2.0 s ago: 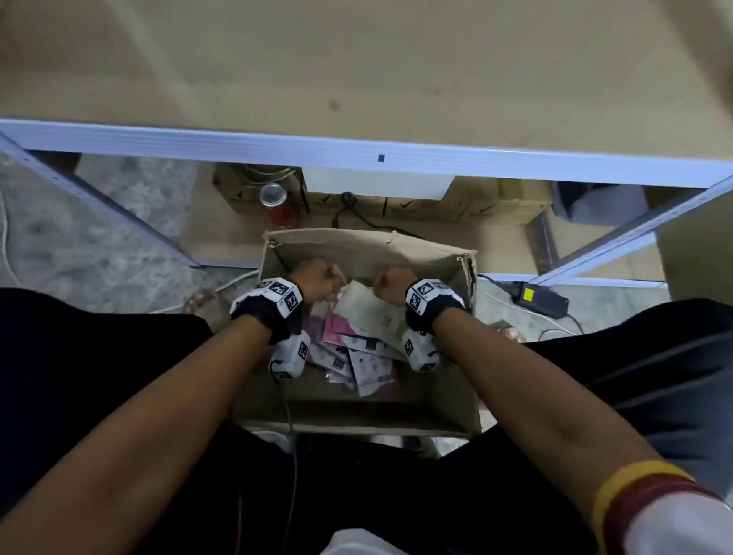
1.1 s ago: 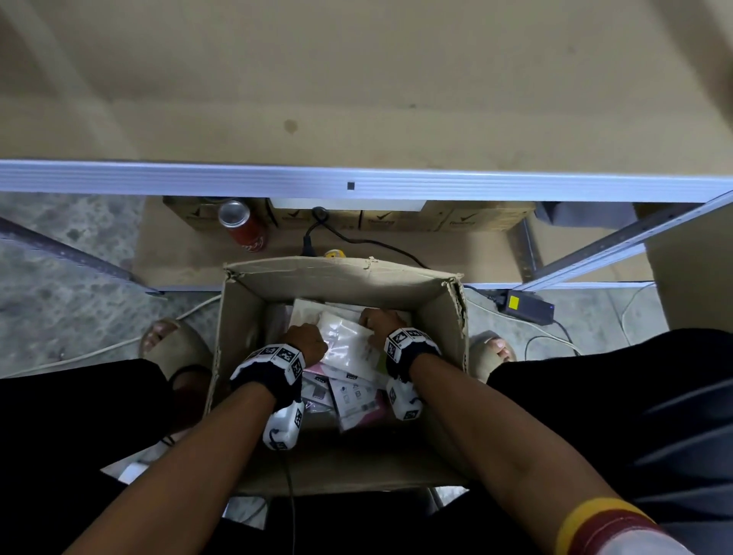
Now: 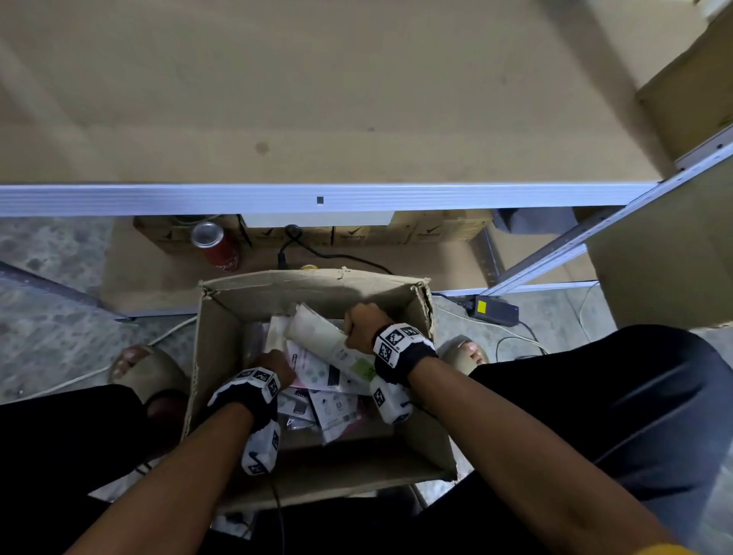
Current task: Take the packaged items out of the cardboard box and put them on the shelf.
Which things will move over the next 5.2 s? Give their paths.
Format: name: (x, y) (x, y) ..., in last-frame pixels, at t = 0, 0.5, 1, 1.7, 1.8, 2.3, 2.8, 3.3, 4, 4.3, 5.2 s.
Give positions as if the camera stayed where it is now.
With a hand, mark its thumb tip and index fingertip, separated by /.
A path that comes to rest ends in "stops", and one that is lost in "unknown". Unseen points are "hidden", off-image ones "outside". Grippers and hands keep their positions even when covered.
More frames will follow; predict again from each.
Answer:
cream packets with green label: (329, 343) (327, 312) (328, 297) (333, 299) (333, 295) (358, 279) (369, 128) (206, 78) outside outside outside
pink and white packet: (324, 372) (339, 369) (335, 357) (327, 371) (329, 382) (336, 435) (102, 107) (55, 42) outside outside outside
left hand: (289, 367)/(280, 370) (306, 350)/(308, 333) (299, 337)/(296, 328) (301, 349)/(300, 340) (305, 352)/(303, 346) (283, 348)/(294, 345) (15, 140)/(53, 127) (6, 57)/(40, 71) outside outside (324, 309)/(324, 317)
right hand: (350, 341)/(351, 334) (355, 313)/(355, 299) (364, 296)/(358, 289) (361, 291)/(355, 284) (362, 288)/(356, 281) (391, 267)/(384, 250) (404, 100)/(421, 85) (222, 49)/(237, 51) outside outside (361, 331)/(354, 335)

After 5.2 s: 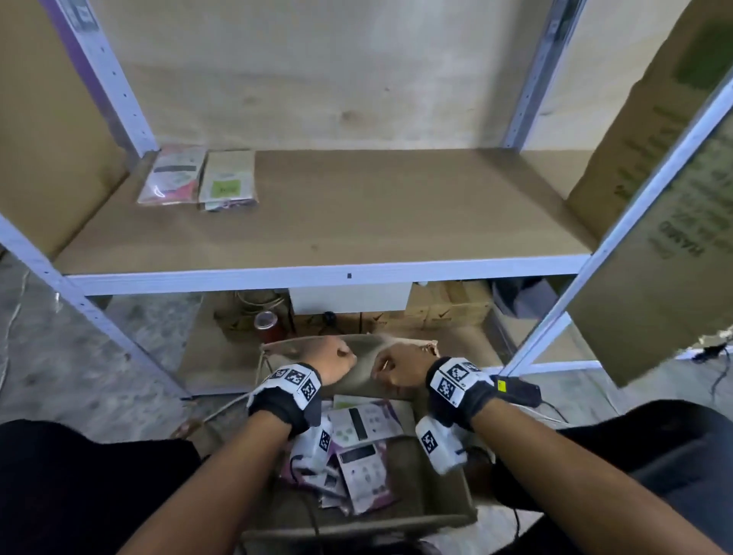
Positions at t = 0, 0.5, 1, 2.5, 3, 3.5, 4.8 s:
green-label cream packet bunched with pink packet: (357, 402) (357, 402) (357, 402) (357, 402) (370, 400) (349, 412) (340, 433)
purple and white packet: (362, 423) (362, 423) (362, 423) (355, 467) (366, 472) (379, 476) (386, 438)
left hand: (352, 357)/(352, 367) (327, 411)/(324, 426) (319, 435)/(313, 440) (319, 427)/(314, 430) (346, 396)/(337, 403) (324, 420)/(310, 410) (332, 461)/(323, 459)
right hand: (381, 373)/(376, 379) (371, 402)/(364, 395) (369, 425)/(368, 409) (374, 465)/(382, 467) unknown

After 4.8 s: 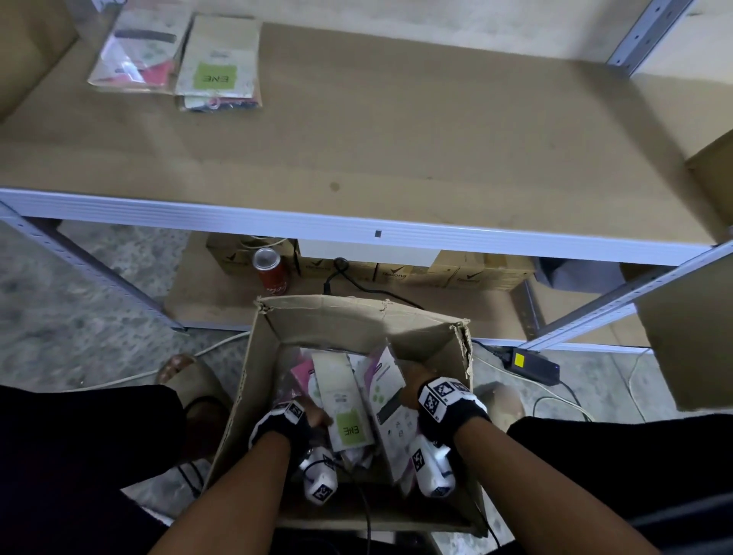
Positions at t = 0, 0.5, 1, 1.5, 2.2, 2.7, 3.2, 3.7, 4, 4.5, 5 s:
green-label cream packet bunched with pink packet: (340, 398) (339, 392) (320, 384) (248, 232) (146, 63) (136, 35) (109, 60) stops
purple and white packet: (391, 412) (390, 402) (419, 409) (441, 267) (253, 56) (216, 52) (207, 64) stops
left hand: (329, 422)/(318, 415) (333, 396)/(326, 391) (301, 384)/(294, 379) (190, 246)/(180, 242) (96, 83)/(109, 70) (89, 36)/(106, 34) (147, 32)/(158, 40) (338, 362)/(342, 361) (341, 381)/(334, 392) (322, 400)/(313, 396) (305, 406)/(298, 410)
right hand: (393, 390)/(397, 364) (395, 385)/(410, 372) (442, 379)/(463, 380) (477, 254)/(489, 250) (284, 53)/(287, 57) (239, 38)/(264, 45) (271, 75)/(268, 68) (373, 337)/(370, 338) (389, 372)/(383, 378) (360, 369)/(363, 375) (365, 382)/(365, 360)

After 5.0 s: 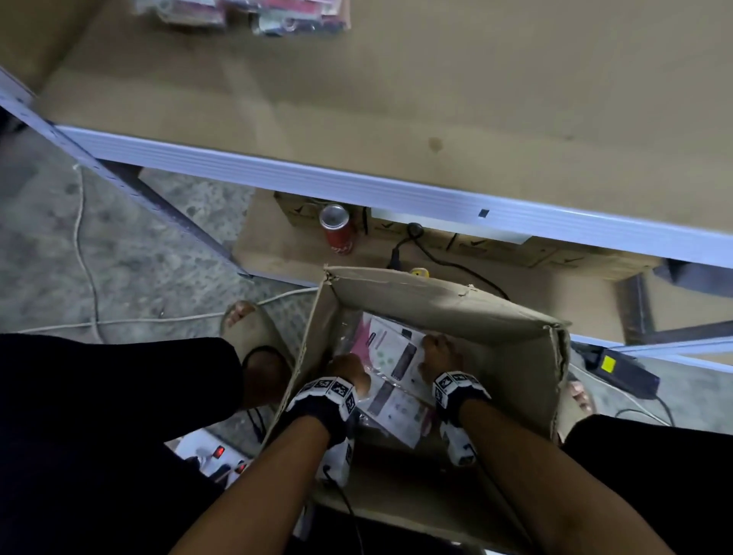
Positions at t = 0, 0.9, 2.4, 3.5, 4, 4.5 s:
bunch of pink and white packets: (395, 354) (403, 347) (421, 378) (398, 379) (414, 327) (318, 234)
bunch of pink and white packets: (395, 410) (391, 421) (403, 447) (413, 428) (433, 398) (555, 327)
left hand: (360, 375)/(352, 377) (371, 351)/(365, 354) (389, 352)/(403, 351) (374, 366)/(385, 360) (382, 313)/(400, 316) (316, 173)/(337, 177)
right hand: (424, 361)/(427, 337) (402, 416)/(404, 404) (432, 429)/(426, 414) (446, 404)/(437, 385) (494, 366)/(474, 357) (704, 304)/(668, 275)

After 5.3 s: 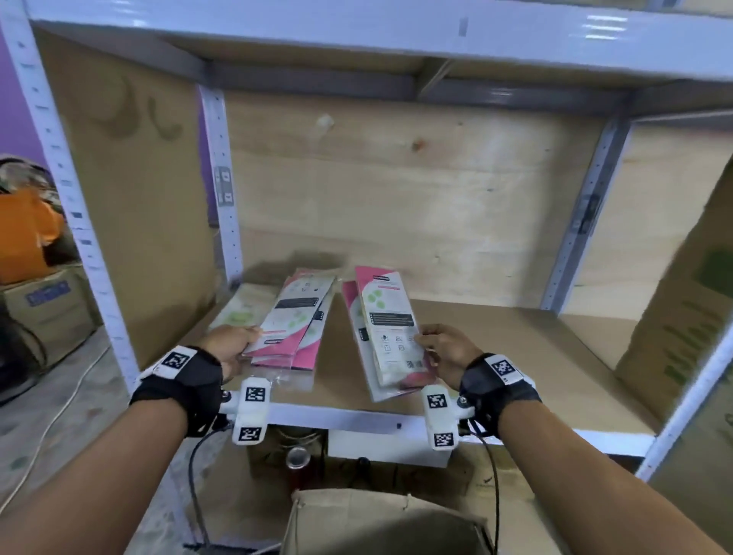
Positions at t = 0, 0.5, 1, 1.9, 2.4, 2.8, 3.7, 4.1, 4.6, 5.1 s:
bunch of pink and white packets: (293, 320) (254, 302) (249, 300) (247, 313) stops
bunch of pink and white packets: (387, 330) (328, 299) (302, 291) (318, 340) stops
left hand: (258, 336)/(262, 335) (230, 311)/(237, 313) (222, 305)/(219, 308) (294, 328)/(297, 328) (366, 495)/(368, 504) outside outside outside outside outside
right hand: (416, 343)/(415, 337) (351, 311)/(351, 308) (319, 305)/(322, 304) (346, 356)/(347, 360) (410, 493)/(407, 501) outside outside outside outside outside

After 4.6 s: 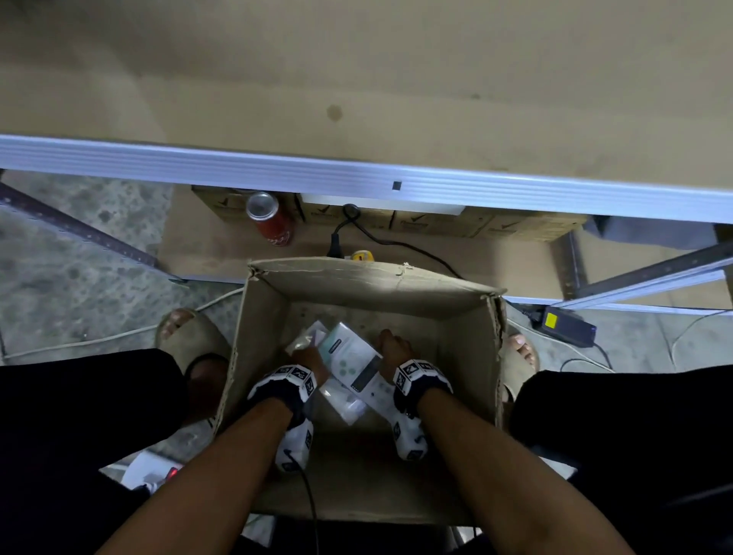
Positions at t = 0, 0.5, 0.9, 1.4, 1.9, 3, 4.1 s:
teal and white packet: (360, 368) (383, 347) (388, 351) (369, 329) (378, 300) (438, 13) outside
pale glossy packet with green label: (337, 395) (345, 379) (348, 386) (351, 395) (367, 414) hidden outside
left hand: (327, 364)/(320, 337) (332, 356)/(352, 337) (337, 344)/(341, 335) (335, 359)/(342, 345) (348, 350)/(354, 347) outside outside
right hand: (377, 359)/(379, 343) (411, 355)/(415, 336) (415, 367)/(420, 349) (402, 332)/(400, 314) (418, 322)/(414, 287) (547, 38)/(552, 28) outside

